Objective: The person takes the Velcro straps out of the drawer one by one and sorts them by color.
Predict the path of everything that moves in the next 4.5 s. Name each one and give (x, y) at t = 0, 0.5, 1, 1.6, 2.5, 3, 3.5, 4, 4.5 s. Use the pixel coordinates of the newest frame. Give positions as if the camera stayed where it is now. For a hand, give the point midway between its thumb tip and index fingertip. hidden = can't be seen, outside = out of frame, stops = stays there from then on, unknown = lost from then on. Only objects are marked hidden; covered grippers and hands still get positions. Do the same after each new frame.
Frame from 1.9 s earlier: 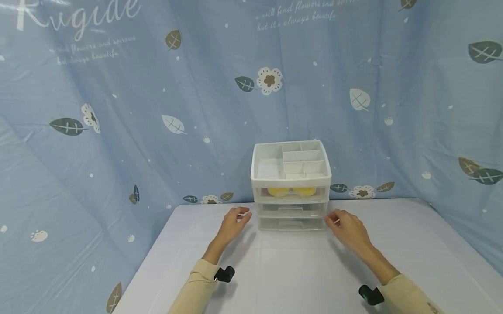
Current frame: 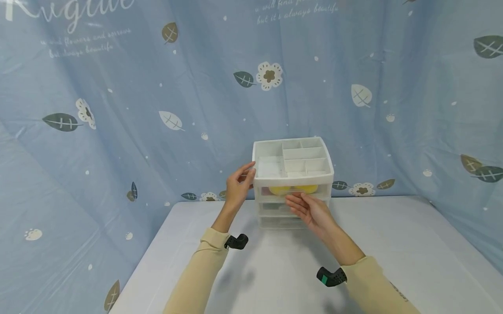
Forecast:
clear plastic drawer: (293, 192) (293, 192) (293, 192) (292, 193) (292, 200) (291, 204) (291, 205) stops
right hand: (297, 194) (297, 193) (296, 192) (295, 192) (295, 206) (295, 212) (296, 213) (292, 216) (296, 193)

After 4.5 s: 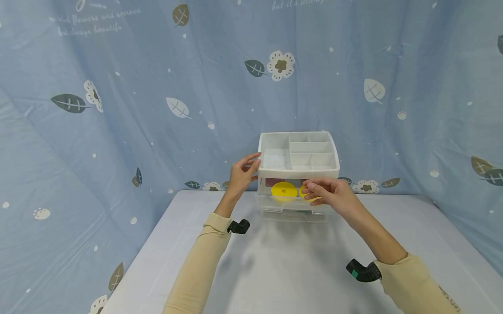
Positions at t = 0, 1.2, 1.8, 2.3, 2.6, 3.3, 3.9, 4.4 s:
yellow Velcro strap roll: (311, 193) (314, 193) (312, 193) (313, 196) (314, 196) (314, 196) (317, 195) (325, 190)
right hand: (304, 187) (302, 193) (303, 197) (303, 199) (303, 199) (304, 200) (306, 197) (314, 192)

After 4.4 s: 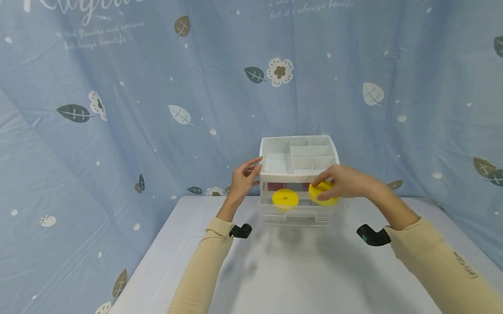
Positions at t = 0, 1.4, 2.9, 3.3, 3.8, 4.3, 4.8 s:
yellow Velcro strap roll: (323, 193) (365, 205) (358, 213) stops
right hand: (315, 195) (357, 205) (353, 214) stops

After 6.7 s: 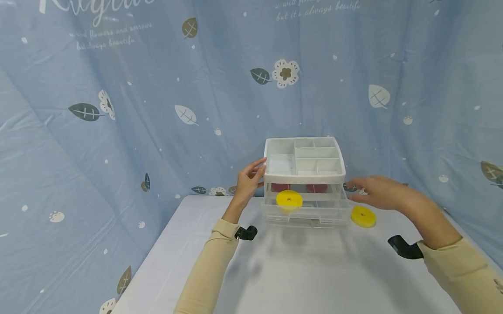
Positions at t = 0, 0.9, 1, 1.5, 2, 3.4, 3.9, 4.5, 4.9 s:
right hand: (346, 195) (317, 197) (314, 199) (295, 202) (281, 202) (278, 203) (279, 204) (280, 203) (284, 201)

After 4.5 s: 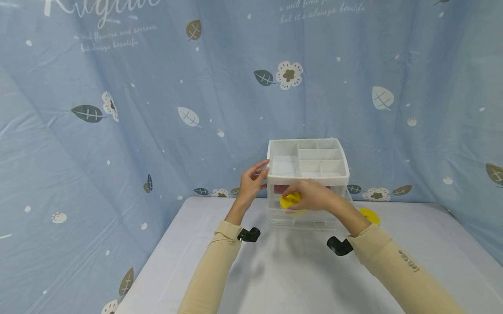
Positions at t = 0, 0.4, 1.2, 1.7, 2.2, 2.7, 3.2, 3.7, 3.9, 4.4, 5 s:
yellow Velcro strap roll: (294, 202) (298, 200) (317, 197) (337, 192) (369, 194) (385, 210) (389, 219) (392, 220) stops
right hand: (284, 205) (288, 203) (307, 197) (328, 191) (359, 193) (375, 209) (382, 217) (389, 220) (390, 220) (386, 222) (386, 222)

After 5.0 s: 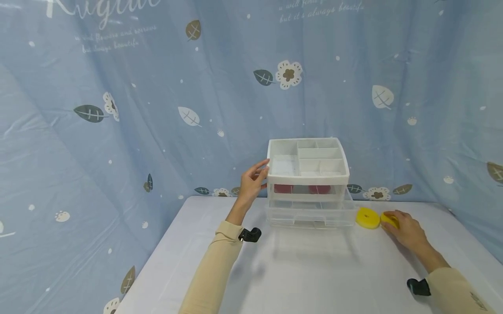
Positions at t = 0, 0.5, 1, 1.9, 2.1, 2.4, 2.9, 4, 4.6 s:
right hand: (387, 221) (388, 222) (372, 215) (357, 225) (351, 227) (340, 230) (316, 231) (311, 218) (311, 216)

